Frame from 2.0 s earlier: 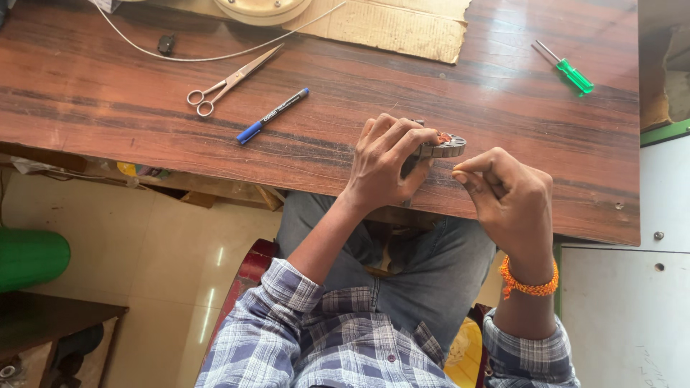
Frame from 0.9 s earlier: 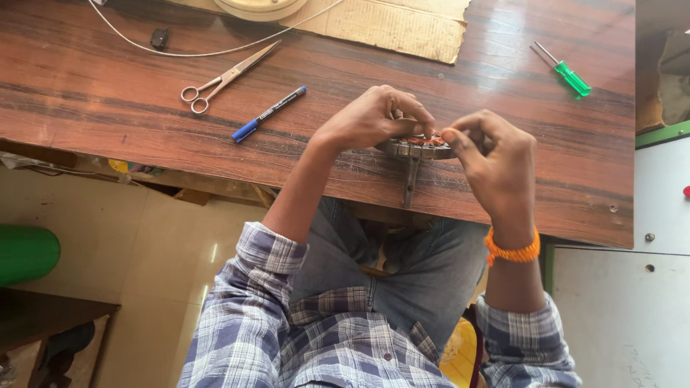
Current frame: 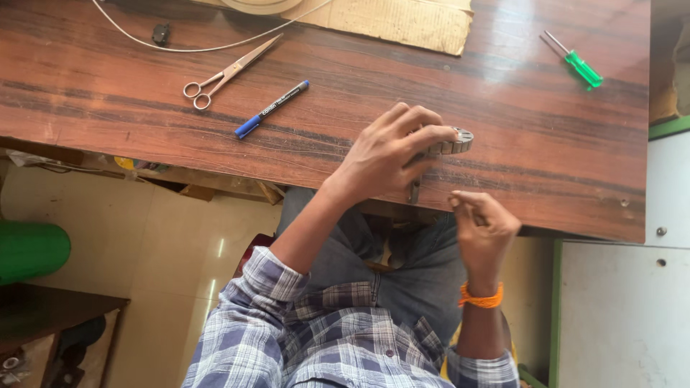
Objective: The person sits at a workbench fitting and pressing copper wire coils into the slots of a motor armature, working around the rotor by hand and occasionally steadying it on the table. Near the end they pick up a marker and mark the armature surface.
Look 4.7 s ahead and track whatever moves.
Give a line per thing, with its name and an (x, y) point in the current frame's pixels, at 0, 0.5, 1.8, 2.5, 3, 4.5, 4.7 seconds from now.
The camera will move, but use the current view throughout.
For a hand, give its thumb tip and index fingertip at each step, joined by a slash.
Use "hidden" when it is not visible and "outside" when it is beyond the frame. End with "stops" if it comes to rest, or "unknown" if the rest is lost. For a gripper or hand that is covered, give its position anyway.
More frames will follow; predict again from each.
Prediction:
motor armature with copper coils and shaft: (440, 143) (435, 141) (421, 141) (427, 140) (439, 144) stops
left hand: (438, 165)/(453, 132) (428, 156)/(442, 127) (420, 130)/(438, 123) (423, 134)/(440, 127) (439, 163)/(448, 126) (438, 168)/(434, 133) (442, 136)/(432, 105)
right hand: (456, 198)/(456, 191) (464, 131)/(471, 136) (439, 144)/(446, 142) (435, 169)/(434, 164) (441, 196)/(436, 188) (467, 136)/(467, 134) (453, 108)/(460, 108)

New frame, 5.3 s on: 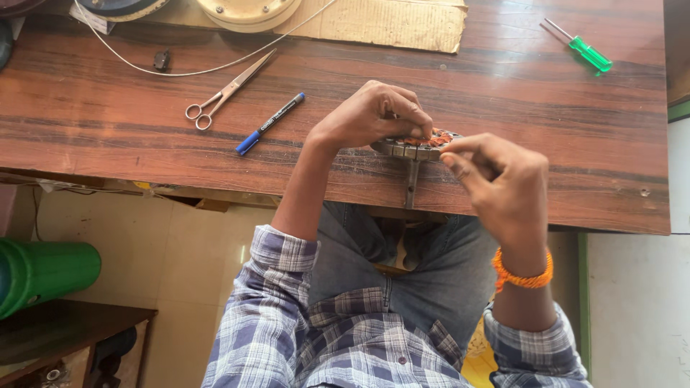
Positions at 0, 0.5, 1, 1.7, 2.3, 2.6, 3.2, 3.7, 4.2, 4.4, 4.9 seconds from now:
motor armature with copper coils and shaft: (417, 145) (426, 144) (434, 144) (433, 142) (421, 141) (414, 145) (432, 145) stops
left hand: (419, 134)/(434, 125) (429, 130)/(441, 119) (424, 160)/(427, 134) (424, 158)/(429, 133) (427, 120)/(432, 114) (419, 131)/(429, 127) (437, 176)/(441, 128) (423, 160)/(434, 132) (428, 158)/(438, 132) stops
right hand: (448, 156)/(451, 150) (418, 190)/(411, 184) (472, 177)/(479, 178) (450, 89)/(454, 91) (433, 100)/(439, 96) (431, 149)/(437, 139) (439, 192)/(434, 188) (470, 160)/(476, 162) (468, 162)/(476, 166) (469, 137)/(477, 142) (471, 133)/(480, 136)

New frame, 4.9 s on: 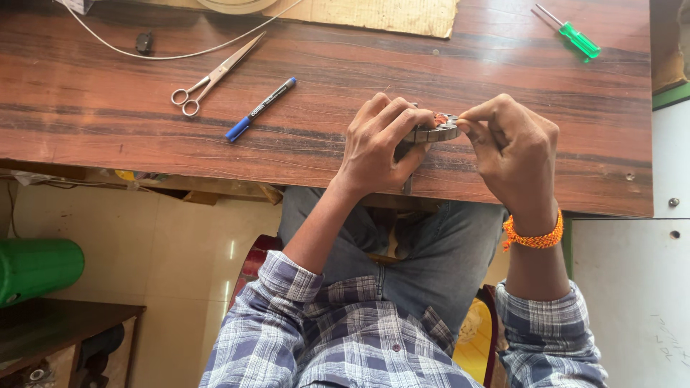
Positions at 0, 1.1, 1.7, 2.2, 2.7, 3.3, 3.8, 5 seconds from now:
motor armature with copper coils and shaft: (428, 129) (410, 131) (422, 130) (433, 130) (430, 129) (424, 127) (416, 131) (431, 131)
left hand: (422, 145)/(429, 120) (408, 112)/(421, 107) (417, 109)/(423, 116) (430, 150)/(440, 118) (420, 142)/(433, 111) (431, 135)/(416, 73) (416, 112)/(427, 104) (425, 146)/(432, 117)
right hand: (464, 118)/(473, 120) (434, 123)/(442, 119) (425, 171)/(420, 169) (454, 186)/(458, 183) (470, 135)/(478, 140) (444, 71)/(448, 70) (426, 102)/(432, 98) (466, 155)/(474, 158)

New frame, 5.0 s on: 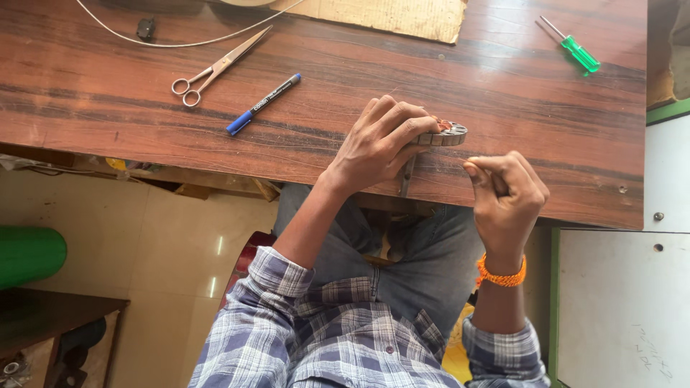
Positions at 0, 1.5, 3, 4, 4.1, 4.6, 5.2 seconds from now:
motor armature with copper coils and shaft: (433, 135) (412, 134) (405, 130) (413, 126) (414, 125) (423, 128) (425, 124)
left hand: (427, 149)/(435, 121) (417, 119)/(427, 112) (387, 156)/(379, 158) (401, 161)/(396, 157) (400, 160)/(394, 157) (424, 141)/(430, 113) (416, 139)/(423, 111)
right hand: (467, 160)/(475, 164) (438, 114)/(442, 115) (420, 176)/(407, 155) (419, 165)/(413, 150) (422, 165)/(415, 151) (422, 168)/(419, 161) (426, 167)/(429, 161)

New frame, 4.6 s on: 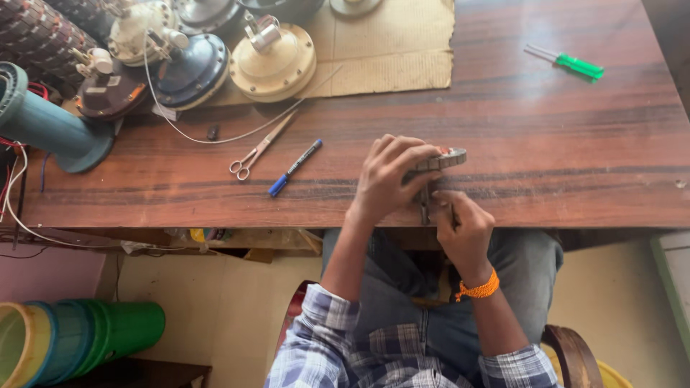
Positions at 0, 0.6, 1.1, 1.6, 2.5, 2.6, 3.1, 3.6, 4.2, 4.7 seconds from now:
motor armature with copper coils and shaft: (433, 162) (436, 158) (436, 158) (430, 159) (433, 156) (427, 157) (420, 154) (439, 164) (437, 160) (441, 158)
left hand: (438, 173)/(435, 148) (432, 173)/(429, 147) (432, 170)/(432, 143) (436, 167)/(433, 143) (436, 141)/(443, 134) (429, 144)/(437, 137) (426, 144)/(440, 138) (441, 192)/(443, 155) (443, 169)/(431, 138) (434, 148)/(398, 92)
right hand: (446, 199)/(442, 193) (451, 198)/(452, 191) (462, 190)/(464, 186) (455, 153)/(459, 151) (445, 128)/(452, 129) (452, 140)/(454, 140) (434, 174)/(427, 169) (447, 204)/(437, 194) (469, 154)/(474, 159) (438, 118)/(441, 115)

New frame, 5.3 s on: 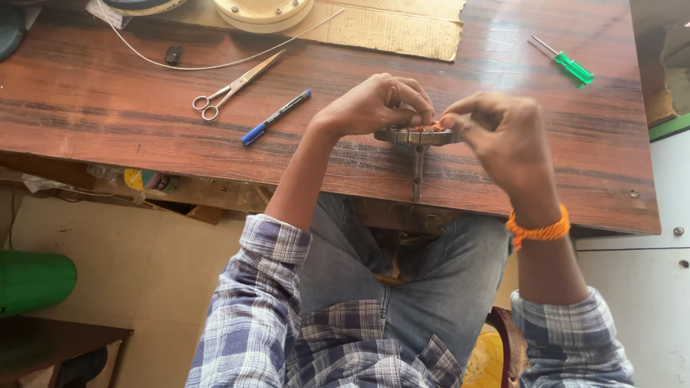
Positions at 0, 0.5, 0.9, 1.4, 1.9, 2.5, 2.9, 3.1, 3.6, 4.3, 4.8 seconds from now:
motor armature with copper coils and shaft: (418, 135) (426, 133) (437, 136) (432, 137) (433, 136) (434, 137) (433, 135) (432, 137) (414, 135) (437, 138) (434, 137)
left hand: (420, 125)/(433, 120) (421, 121)/(435, 117) (440, 152)/(447, 119) (429, 145)/(436, 122) (431, 150)/(437, 124) (430, 149)/(438, 124) (434, 108)/(412, 82) (437, 115)/(440, 107) (419, 122)/(433, 114) (433, 152)/(441, 124) (432, 146)/(438, 124)
right hand: (444, 118)/(447, 112) (434, 163)/(429, 157) (450, 185)/(448, 181) (461, 126)/(467, 127) (468, 145)/(476, 146) (469, 117)/(475, 118) (436, 92)/(443, 90) (435, 95)/(446, 91) (429, 146)/(429, 139) (473, 168)/(475, 168) (464, 123)/(470, 121)

